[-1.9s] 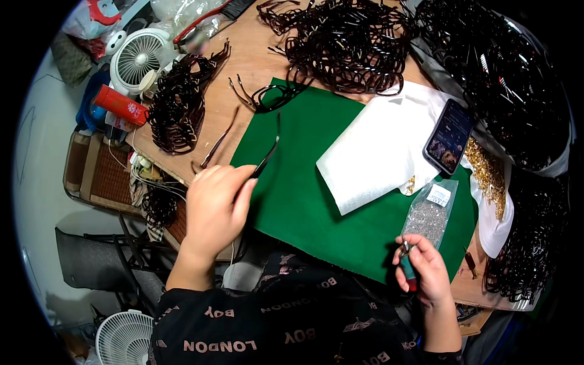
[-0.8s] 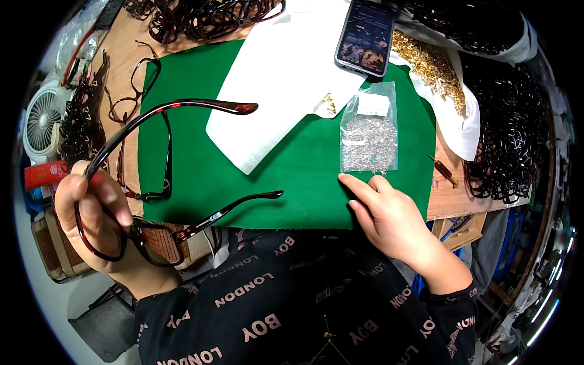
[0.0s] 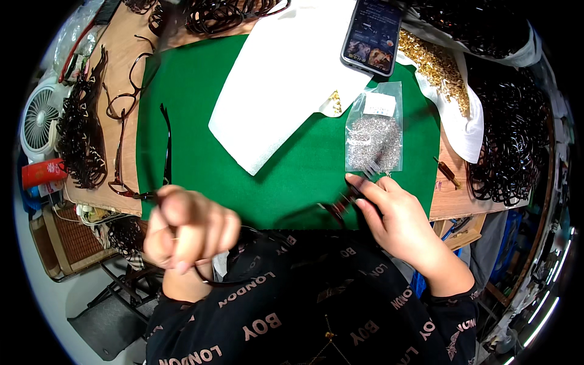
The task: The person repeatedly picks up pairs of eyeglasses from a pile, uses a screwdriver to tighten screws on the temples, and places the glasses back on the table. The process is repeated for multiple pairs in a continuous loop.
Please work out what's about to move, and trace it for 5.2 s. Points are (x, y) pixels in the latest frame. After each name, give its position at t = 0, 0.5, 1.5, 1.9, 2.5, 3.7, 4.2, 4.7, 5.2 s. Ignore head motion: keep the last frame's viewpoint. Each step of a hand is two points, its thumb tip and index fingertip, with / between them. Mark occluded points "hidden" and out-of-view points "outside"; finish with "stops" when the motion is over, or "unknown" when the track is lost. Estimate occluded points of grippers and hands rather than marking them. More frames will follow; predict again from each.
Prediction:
green and red electric screwdriver: (370, 206) (361, 234) (367, 228) (395, 204) (385, 218) (354, 236) (368, 206) (382, 216) (394, 206)
dark tortoiseshell eyeglass frame: (251, 246) (319, 256) (314, 259) (262, 193) (232, 198) (332, 258) (116, 229) (143, 183) (143, 183)
dark tortoiseshell eyeglass frame: (131, 89) (131, 89) (131, 89) (131, 89) (131, 89) (131, 89) (131, 89) (124, 97) (46, 90)
left hand: (166, 248)/(177, 207) (285, 187)/(316, 186) (273, 204)/(307, 202) (205, 157)/(196, 126) (228, 283)/(220, 241) (292, 186)/(325, 189) (146, 224)/(131, 213) (126, 105)/(119, 97) unknown
right hand: (365, 205)/(356, 179) (351, 228)/(326, 208) (356, 230)/(348, 211) (391, 210)/(396, 190) (388, 212)/(384, 188) (341, 209)/(315, 207) (364, 183)/(345, 178) (378, 216)/(367, 194) (389, 208)/(388, 185)

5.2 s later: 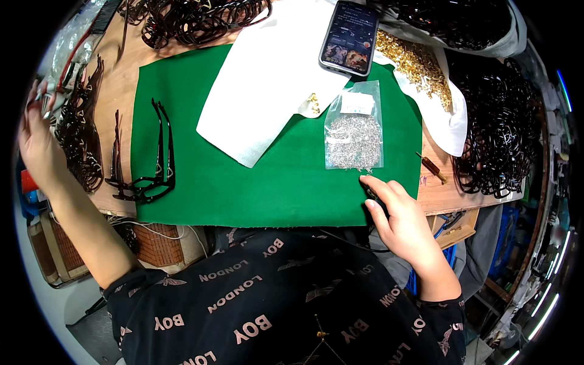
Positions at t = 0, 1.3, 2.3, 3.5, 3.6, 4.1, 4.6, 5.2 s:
green and red electric screwdriver: (377, 201) (345, 234) (372, 209) (338, 231) (338, 230) (335, 228) (357, 205) (359, 202)
dark tortoiseshell eyeglass frame: (46, 99) (319, 255) (231, 194) (315, 254) (316, 254) (320, 252) (160, 242) (168, 228)
right hand: (372, 203)/(370, 180) (330, 215)/(306, 205) (371, 204)/(367, 178) (323, 204)/(300, 202) (322, 204)/(300, 203) (326, 201)/(307, 201) (351, 185)/(335, 181) (357, 183)/(339, 178)

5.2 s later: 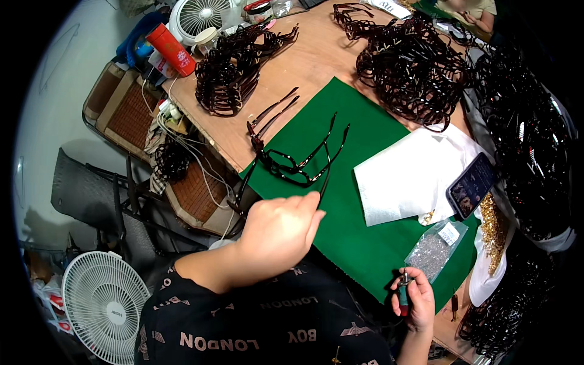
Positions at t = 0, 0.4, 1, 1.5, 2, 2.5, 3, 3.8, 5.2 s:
green and red electric screwdriver: (403, 295) (404, 302) (423, 288) (417, 298) (409, 303) (407, 303) (408, 305) (415, 303) (407, 302)
dark tortoiseshell eyeglass frame: (278, 210) hidden hidden hidden hidden hidden hidden (301, 154) (301, 154)
bunch of dark eyeglass frames: (354, 23) (354, 23) (363, 35) outside (421, 30) (407, 51) hidden hidden hidden
dark tortoiseshell eyeglass frame: hidden hidden hidden hidden hidden hidden (422, 119) (344, 267) (366, 312)
left hand: (314, 217)/(311, 199) (330, 141)/(337, 125) (343, 32)/(348, 30) (338, 3)/outside (409, 22)/(418, 17) (402, 53)/(417, 60) (425, 103)/(416, 122) (348, 236)/(353, 245) (384, 253)/(404, 267)
right hand: (413, 281)/(402, 271) (415, 294)/(406, 280) (434, 279)/(419, 294) (429, 289)/(410, 275) (420, 297)/(409, 279) (416, 297)/(407, 279) (416, 299)/(406, 280) (411, 305)/(422, 287) (401, 301)/(408, 281)

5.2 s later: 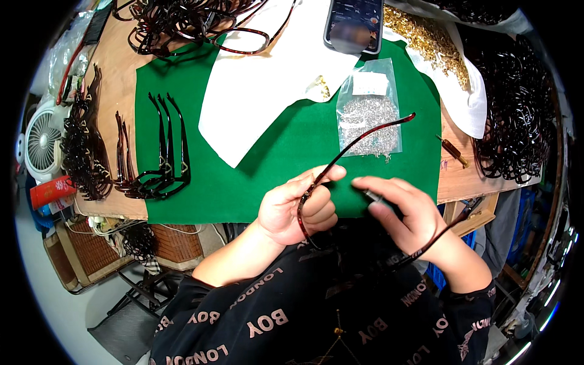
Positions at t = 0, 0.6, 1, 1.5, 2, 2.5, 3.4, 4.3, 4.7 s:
green and red electric screwdriver: (383, 204) (363, 226) (361, 227) (374, 208) (404, 189) (402, 200) (383, 229) (366, 235) (376, 206)
dark tortoiseshell eyeglass frame: (338, 255) (332, 251) (330, 253) (335, 245) (264, 179) (255, 184) (342, 259) (362, 248) (157, 240)
left hand: (304, 175)/(344, 168) (301, 178)/(339, 169) (302, 177)/(338, 170) (292, 182)/(335, 171) (230, 155)/(192, 115) (311, 209)/(314, 178) (302, 180)/(344, 181) (317, 190)/(343, 193) (169, 246)/(161, 249)
right hand: (377, 206)/(363, 180) (346, 205)/(324, 192) (346, 203)/(324, 194) (364, 210)/(359, 193) (398, 194)/(403, 176) (394, 198)/(390, 172) (376, 223)/(352, 206) (357, 211)/(337, 209) (370, 181)/(353, 181)

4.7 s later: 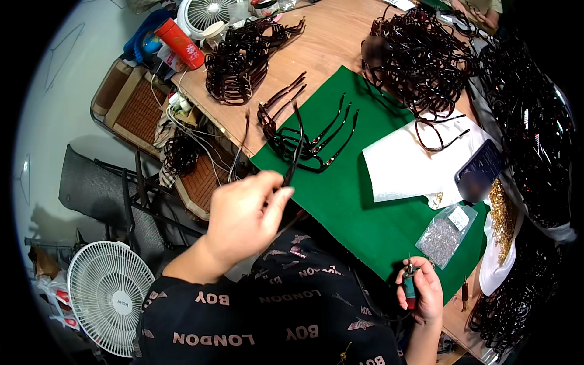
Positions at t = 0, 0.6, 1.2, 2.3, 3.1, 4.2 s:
green and red electric screwdriver: (410, 287) (414, 299) (435, 299) (417, 303) (401, 295) (414, 297)
dark tortoiseshell eyeglass frame: (266, 179) (287, 130) stops
dark tortoiseshell eyeglass frame: (417, 121) (417, 121) (377, 93) (383, 282) (370, 302) (376, 222)
left hand: (291, 194)/(281, 189) (375, 126)/(379, 111) (381, 51)/(384, 48) (394, 228)/(419, 228) (398, 244)/(419, 228) (379, 176)/(384, 153)
right hand: (421, 269)/(408, 263) (426, 284)/(416, 275) (430, 297)/(440, 280) (416, 296)/(426, 278) (407, 277)/(394, 262) (413, 294)/(424, 275)

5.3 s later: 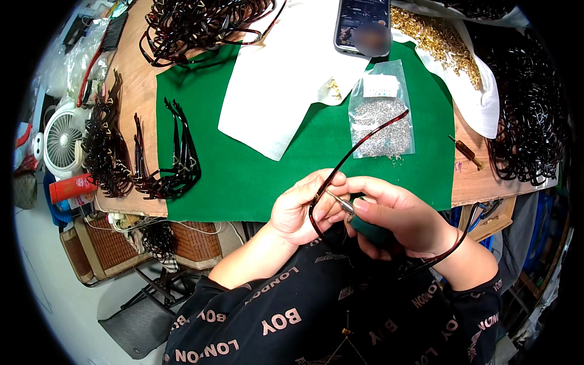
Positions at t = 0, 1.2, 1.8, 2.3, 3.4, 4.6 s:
green and red electric screwdriver: (370, 227) (399, 200) (399, 194) (388, 190) (402, 204) (406, 209)
dark tortoiseshell eyeglass frame: (345, 254) (192, 247) hidden hidden hidden hidden
stack of dark eyeglass frames: (166, 178) (166, 178) (152, 176) (137, 183) hidden hidden
dark tortoiseshell eyeglass frame: (224, 46) (224, 46) (224, 46) (224, 46) (224, 46) (243, 36)
left hand: (311, 176)/(341, 177) (235, 242)/(160, 177) (204, 185)/(168, 150) (153, 187)/(135, 166) (122, 65)/(126, 52) (233, 40)/(239, 26)
right hand: (355, 203)/(333, 194) (396, 172)/(376, 171) (398, 171)/(380, 167) (393, 171)/(379, 181) (406, 187)/(382, 182) (414, 192)/(383, 186)

